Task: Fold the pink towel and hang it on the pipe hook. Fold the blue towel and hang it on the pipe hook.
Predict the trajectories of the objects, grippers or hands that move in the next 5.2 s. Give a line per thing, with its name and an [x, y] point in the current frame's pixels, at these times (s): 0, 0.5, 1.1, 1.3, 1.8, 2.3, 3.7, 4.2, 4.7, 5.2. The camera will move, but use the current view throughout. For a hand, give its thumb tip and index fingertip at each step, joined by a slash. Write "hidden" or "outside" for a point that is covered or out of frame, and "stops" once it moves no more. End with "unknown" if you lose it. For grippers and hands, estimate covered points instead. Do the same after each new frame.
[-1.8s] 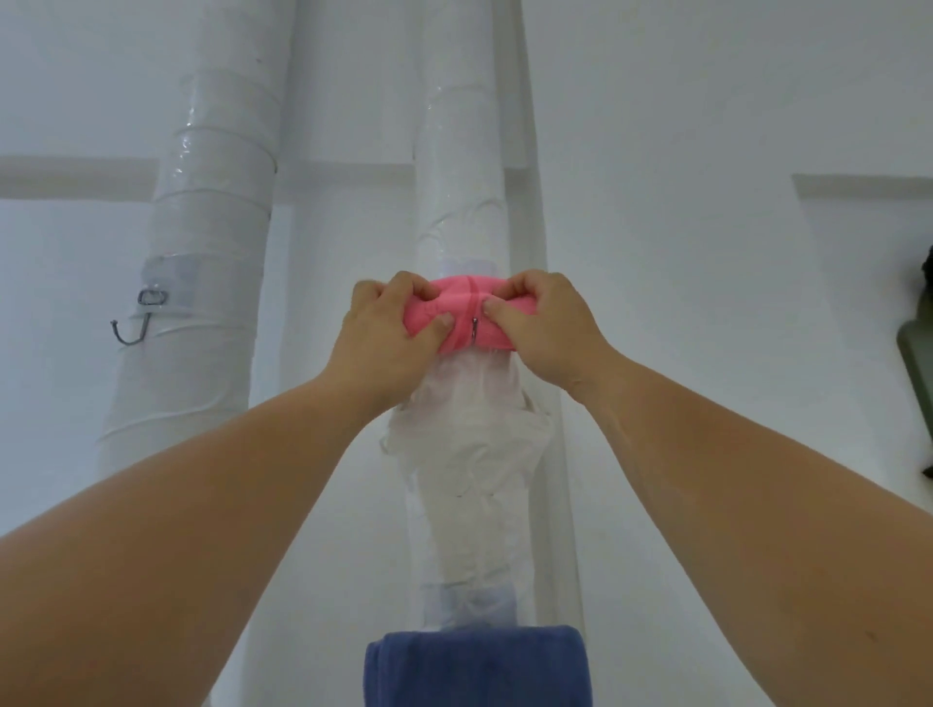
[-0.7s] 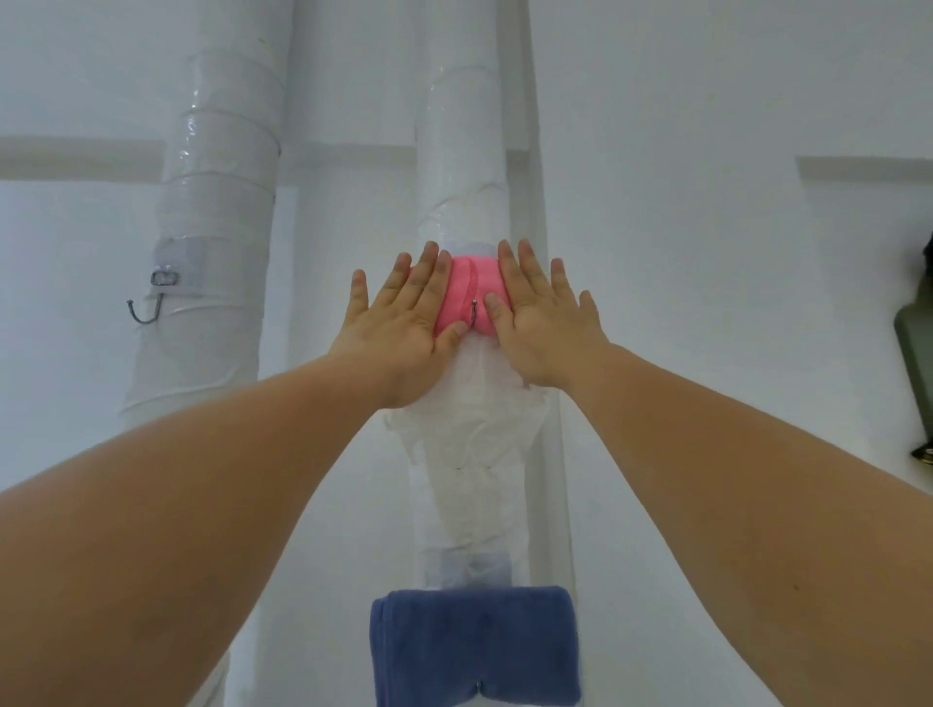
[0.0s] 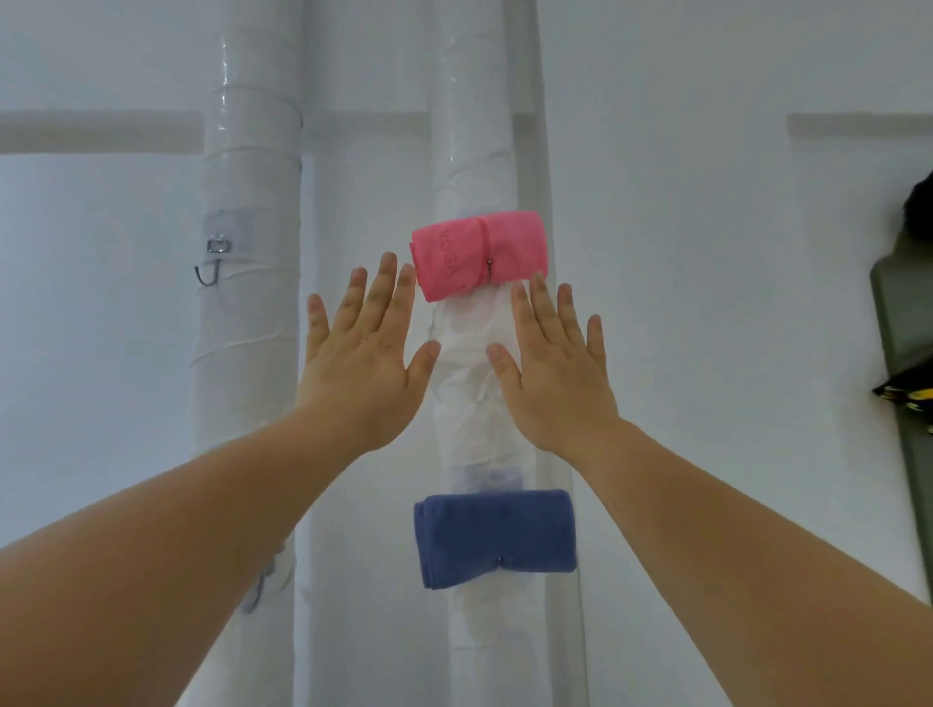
left hand: [430, 334]/[399, 262] [219, 527]/[235, 427] outside unknown
right hand: [497, 340]/[526, 280] [297, 508]/[345, 433] outside unknown

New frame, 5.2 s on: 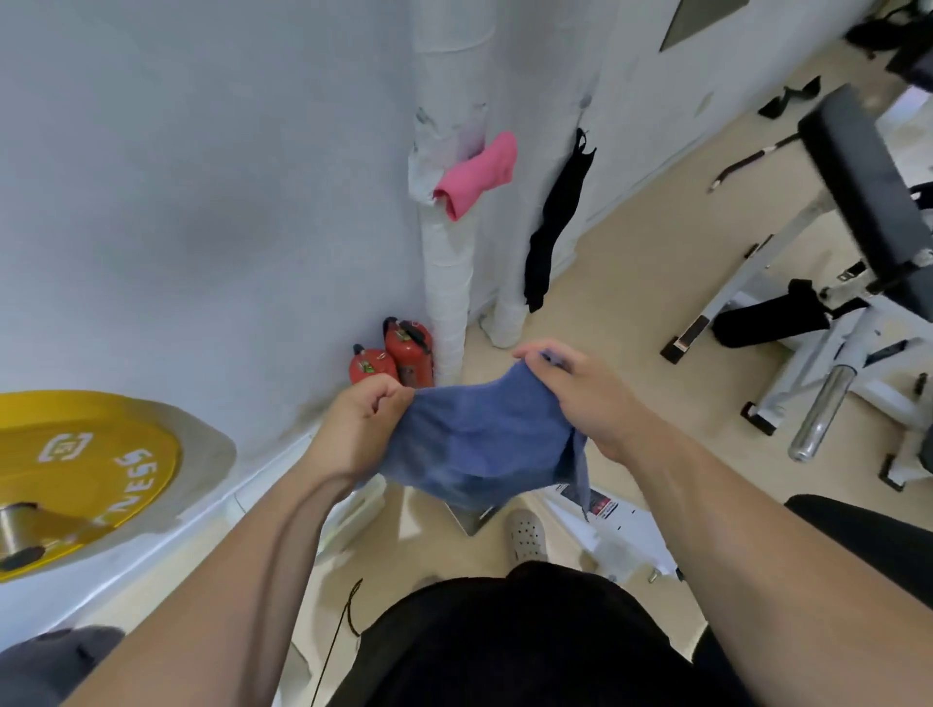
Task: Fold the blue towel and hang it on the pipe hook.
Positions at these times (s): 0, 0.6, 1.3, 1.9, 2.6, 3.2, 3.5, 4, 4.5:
blue towel: [481, 437] [535, 335] [563, 331] [573, 275] [605, 307] [607, 317] [605, 312] [537, 302] [569, 258]
left hand: [406, 390]/[399, 416] [499, 337]/[483, 352] [543, 287]/[536, 293] [541, 252]/[548, 263] [557, 266]/[575, 267] [586, 247]/[588, 267] [542, 254]/[568, 260] [419, 219]/[438, 249] [443, 230]/[455, 251]
right hand: [525, 353]/[507, 355] [546, 251]/[545, 266] [544, 276]/[543, 287] [591, 234]/[587, 223] [577, 260]/[593, 261] [576, 260]/[587, 257] [575, 281]/[575, 266] [608, 303]/[625, 283] [649, 214]/[671, 215]

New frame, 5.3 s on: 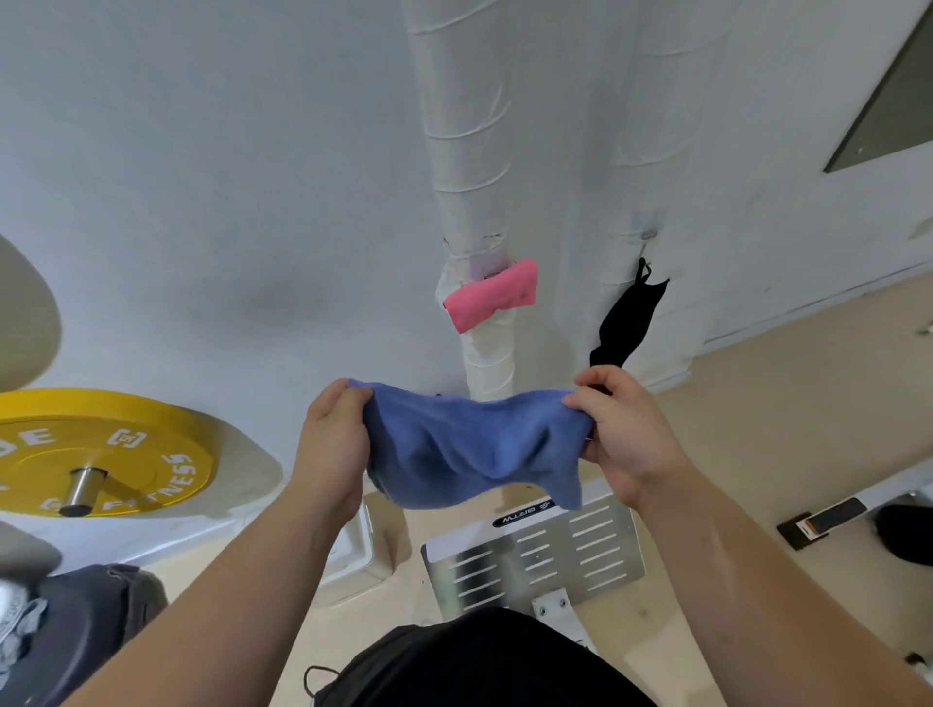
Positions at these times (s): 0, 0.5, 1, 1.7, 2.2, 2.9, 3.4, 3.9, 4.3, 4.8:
blue towel: [474, 443] [487, 480] [484, 475] [482, 395] [506, 396] [495, 339] [478, 402] [506, 430] [505, 405] [498, 464]
left hand: [364, 397]/[378, 405] [464, 412]/[462, 434] [473, 407]/[476, 426] [429, 349]/[432, 361] [476, 354]/[505, 279] [465, 298]/[512, 268] [368, 366]/[407, 327] [483, 427]/[504, 394] [492, 418]/[523, 372] [463, 425]/[489, 392]
right hand: [567, 402]/[574, 390] [486, 434]/[480, 416] [480, 423]/[491, 417] [542, 369]/[561, 369] [542, 310]/[549, 280] [514, 424]/[503, 390] [579, 432]/[556, 414] [528, 394]/[523, 376] [518, 364]/[516, 355] [517, 396]/[513, 354]

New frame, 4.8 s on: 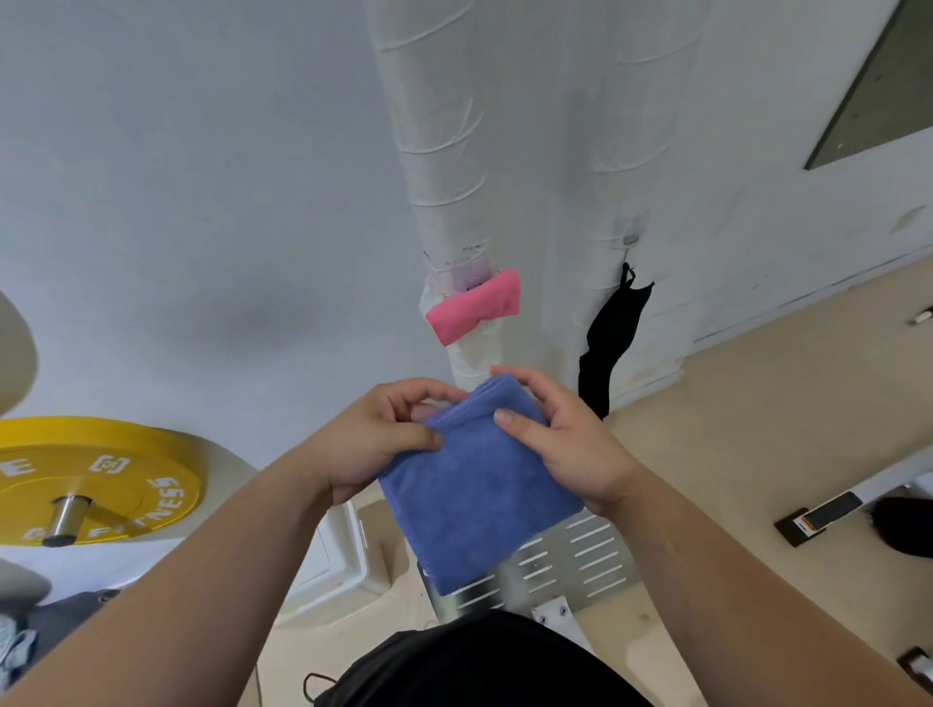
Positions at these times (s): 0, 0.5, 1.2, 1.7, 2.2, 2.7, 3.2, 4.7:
blue towel: [478, 485] [477, 427] [431, 389] [348, 391] [330, 272] [494, 26] outside hidden
left hand: [441, 447]/[468, 412] [430, 429]/[375, 382] [403, 430]/[401, 357] [321, 399]/[314, 379] [296, 279]/[280, 217] [478, 71]/[463, 12] outside unknown
right hand: [496, 414]/[491, 371] [518, 399]/[517, 345] [451, 430]/[442, 346] [384, 404]/[385, 380] [386, 244]/[378, 218] [519, 35]/outside outside unknown

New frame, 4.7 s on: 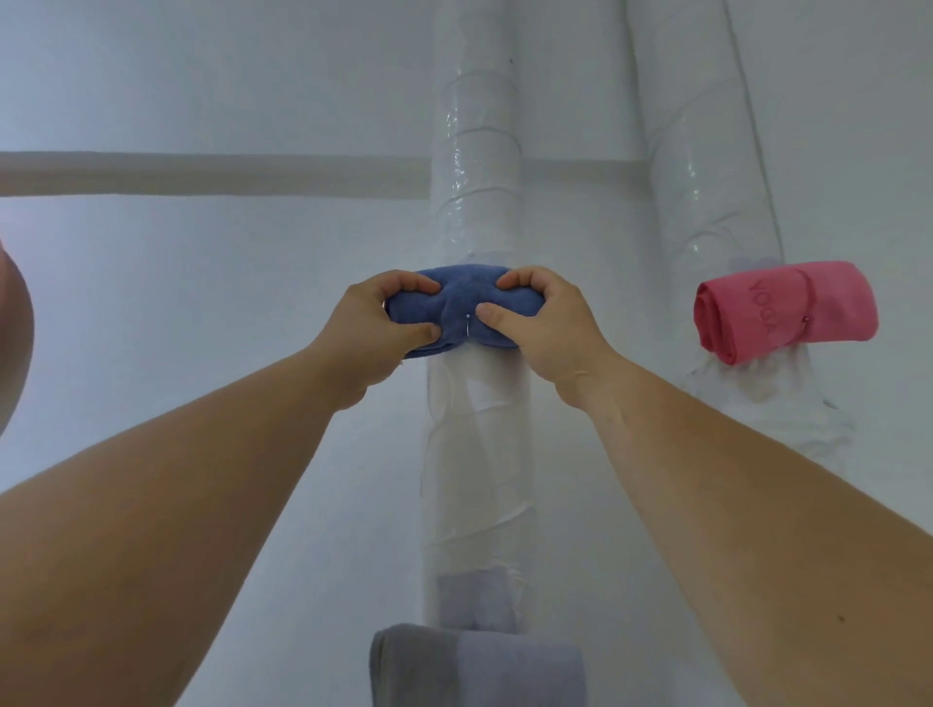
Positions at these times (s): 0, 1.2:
left hand: [439, 330]/[441, 293] [449, 295]/[436, 242]
right hand: [482, 304]/[497, 291] [496, 282]/[516, 229]

